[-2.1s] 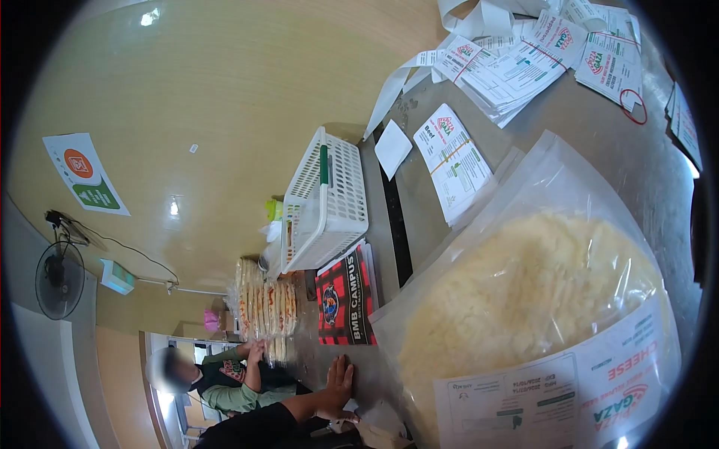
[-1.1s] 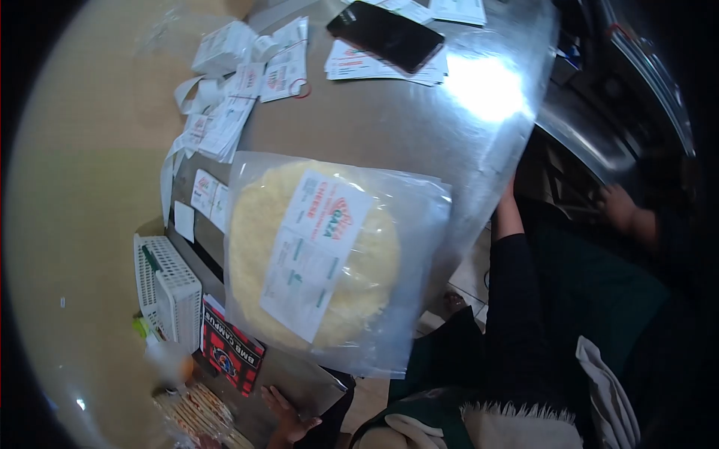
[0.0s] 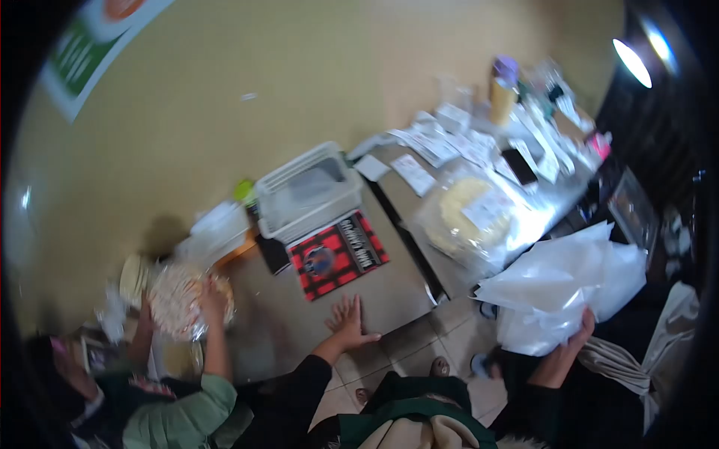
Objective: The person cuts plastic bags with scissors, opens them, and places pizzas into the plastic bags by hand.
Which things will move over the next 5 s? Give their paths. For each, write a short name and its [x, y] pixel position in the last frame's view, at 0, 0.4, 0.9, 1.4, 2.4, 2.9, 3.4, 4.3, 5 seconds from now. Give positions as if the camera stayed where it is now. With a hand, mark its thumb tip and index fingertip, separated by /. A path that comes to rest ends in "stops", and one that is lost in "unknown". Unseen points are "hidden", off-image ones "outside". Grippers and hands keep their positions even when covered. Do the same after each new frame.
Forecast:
stack of translucent plastic bags: [564, 286] [487, 268] [291, 170] [305, 184] stops
clear plastic bag: hidden hidden hidden hidden [210, 178] [140, 241] [115, 310] [298, 226] [301, 214]
left hand: [378, 341]/[351, 299] [312, 405]/[309, 384] [298, 320]/[291, 310] [210, 311]/[231, 295] [268, 404]/[264, 392] [250, 423]/[241, 406] [188, 339]/[159, 309] [263, 220]/[266, 216] [257, 203]/[255, 204]
right hand: [586, 310]/[573, 295] [533, 274]/[514, 242] [311, 136]/[311, 136] [299, 206]/[311, 179] [213, 164]/[210, 149] [114, 179]/[119, 164] unknown

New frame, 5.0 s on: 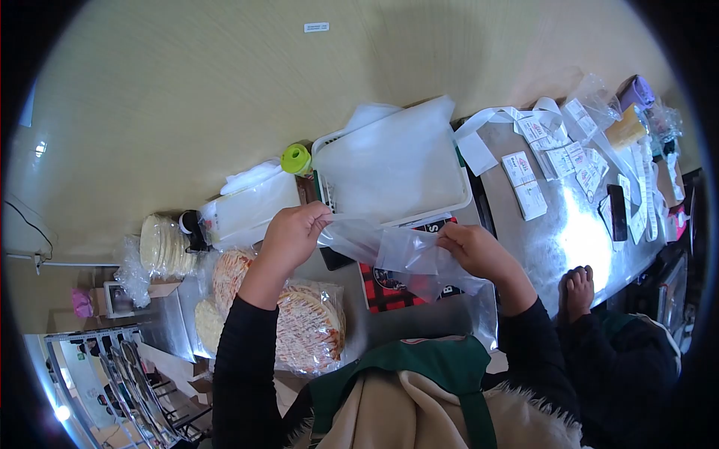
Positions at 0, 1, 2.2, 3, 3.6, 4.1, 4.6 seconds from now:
clear plastic bag: [399, 253] [414, 266] [393, 217] [385, 282] [368, 329] [311, 401] [229, 444]
left hand: [330, 220]/[326, 219] [342, 243]/[331, 243] [281, 198]/[278, 189] [355, 288]/[369, 293] [357, 319]/[339, 284] [297, 412]/[260, 380] [222, 446]/[211, 442]
right hand: [446, 243]/[446, 242] [467, 233]/[463, 239] [485, 228]/[483, 228] [398, 329]/[397, 324] [376, 370]/[374, 355] [333, 410]/[330, 382] [208, 436]/[212, 428]

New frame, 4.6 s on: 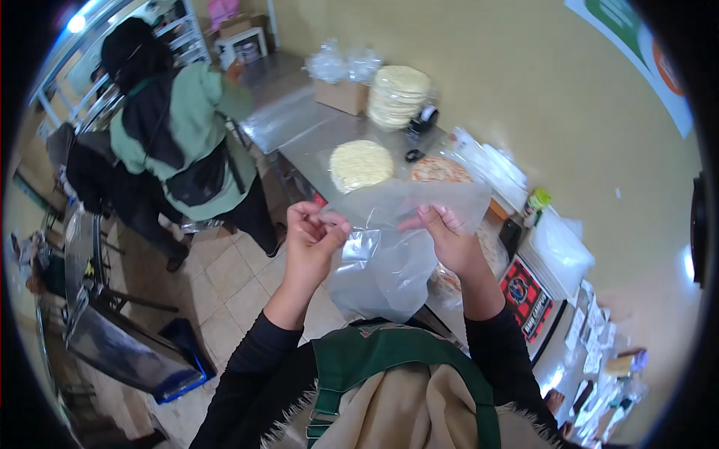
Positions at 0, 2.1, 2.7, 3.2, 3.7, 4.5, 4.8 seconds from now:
clear plastic bag: [393, 241] [237, 104] [266, 78] [320, 81] [342, 96] [347, 107] [344, 107]
black-handled scissors: [417, 154] [418, 163] [433, 124] [396, 117] [418, 133] [387, 140] [383, 139]
left hand: [348, 229]/[326, 208] [227, 96]/[238, 100] [253, 68]/[275, 72] [311, 62]/[338, 79] [331, 75]/[357, 96] [326, 81]/[362, 105] [324, 81]/[362, 106]
right hand: [425, 208]/[409, 208] [415, 152]/[419, 158] [419, 112]/[423, 122] [398, 112]/[403, 103] [427, 129]/[427, 125] [403, 130]/[401, 141] [399, 127]/[393, 142]

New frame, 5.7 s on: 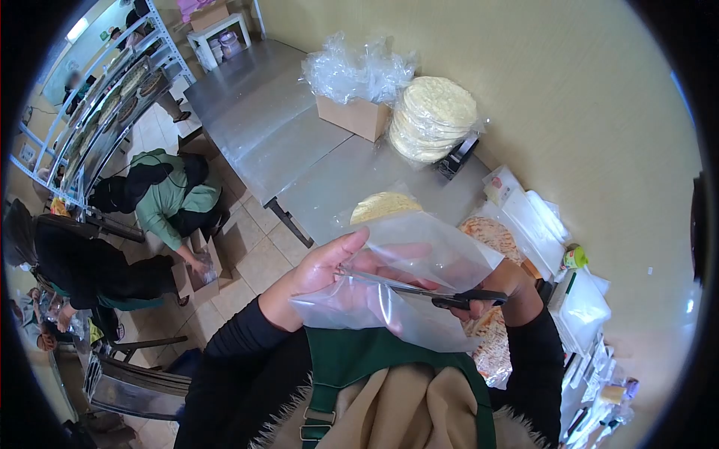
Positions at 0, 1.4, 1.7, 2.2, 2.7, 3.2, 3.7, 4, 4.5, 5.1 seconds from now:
clear plastic bag: [399, 278] [363, 270] [350, 255] [306, 213] [303, 216] [345, 246] [233, 295] [239, 360] [257, 396] [332, 370]
clear plastic bag: hidden hidden hidden hidden hidden hidden [383, 267] [454, 286] [399, 366] [608, 337]
black-handled scissors: [429, 294] [363, 279] [351, 264] [477, 189] [454, 202] stops
left hand: [367, 226]/[426, 255] [335, 218]/[392, 255] [321, 210]/[374, 236] [269, 214]/[308, 209] [294, 209]/[329, 212] [342, 257]/[378, 250] [254, 297]/[258, 292] [247, 363]/[245, 364] [255, 401]/[254, 399] [330, 368]/[320, 350]
right hand: [469, 317]/[449, 299] [403, 290]/[367, 268] [396, 280]/[358, 260] [480, 186]/[468, 196] [424, 221]/[421, 190] [397, 308]/[384, 288] [421, 299]/[417, 297] [457, 305]/[453, 300] [412, 378]/[412, 366] [612, 348]/[621, 343]

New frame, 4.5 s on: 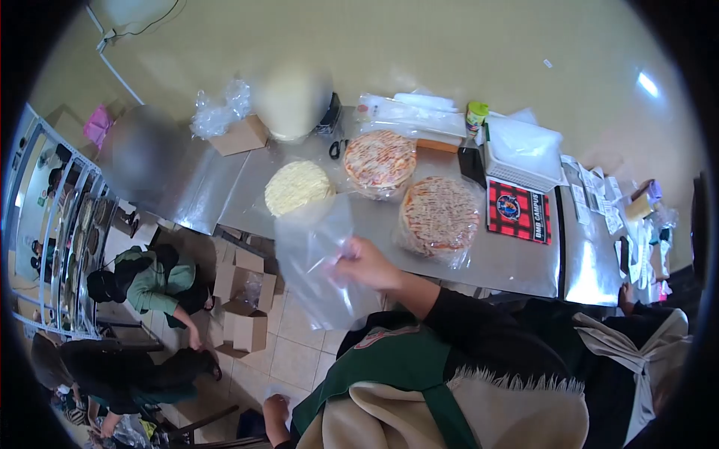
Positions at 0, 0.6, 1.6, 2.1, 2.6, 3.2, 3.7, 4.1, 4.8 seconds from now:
clear plastic bag: [283, 395] [307, 320] [403, 196] [407, 225] [410, 236] [432, 207] [382, 230] [268, 311] [227, 292]
clear plastic bag: [320, 262] [562, 145] [527, 138] stops
left hand: [283, 400]/[282, 400] [303, 319]/[285, 305] [389, 221]/[380, 204] [396, 239]/[404, 225] [372, 261]/[382, 242] [389, 240]/[401, 211] [343, 274]/[347, 237] [243, 332]/[234, 302] [213, 320]/[205, 300]
right hand: [335, 265]/[332, 257] [567, 145]/[574, 135] [421, 217]/[415, 199] [424, 235]/[421, 221] [439, 242]/[439, 210] [469, 207]/[463, 187] [403, 241]/[387, 237] [313, 203]/[316, 200] [302, 186]/[305, 180]

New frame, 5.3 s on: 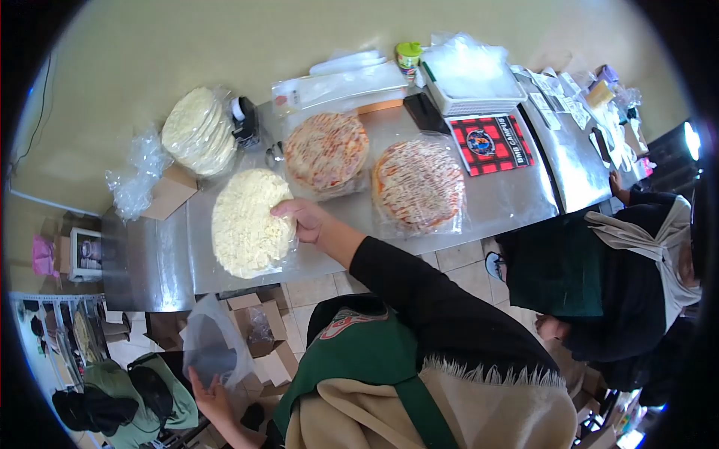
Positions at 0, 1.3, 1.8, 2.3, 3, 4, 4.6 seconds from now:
clear plastic bag: [216, 346] [408, 118] [422, 124] [442, 156] [486, 155] [509, 140] [509, 140]
clear plastic bag: [467, 62] [467, 62] [467, 62] [467, 62] [467, 62] [459, 69] [426, 88]
small wrapped cheese pizza: [252, 222] [437, 187] [448, 171] [457, 168] [481, 160] [509, 140] [509, 140]
left hand: [216, 388]/[190, 367] [388, 167]/[400, 137] [395, 183]/[405, 156] [448, 213]/[443, 211] [520, 227]/[518, 220] [439, 236]/[434, 227] [416, 223]/[399, 194]
right hand: [274, 210]/[258, 201] [463, 144]/[434, 150] [486, 134]/[450, 129] [509, 134]/[470, 125] [512, 177]/[497, 165] [462, 93]/[460, 94] [462, 103]/[463, 96]

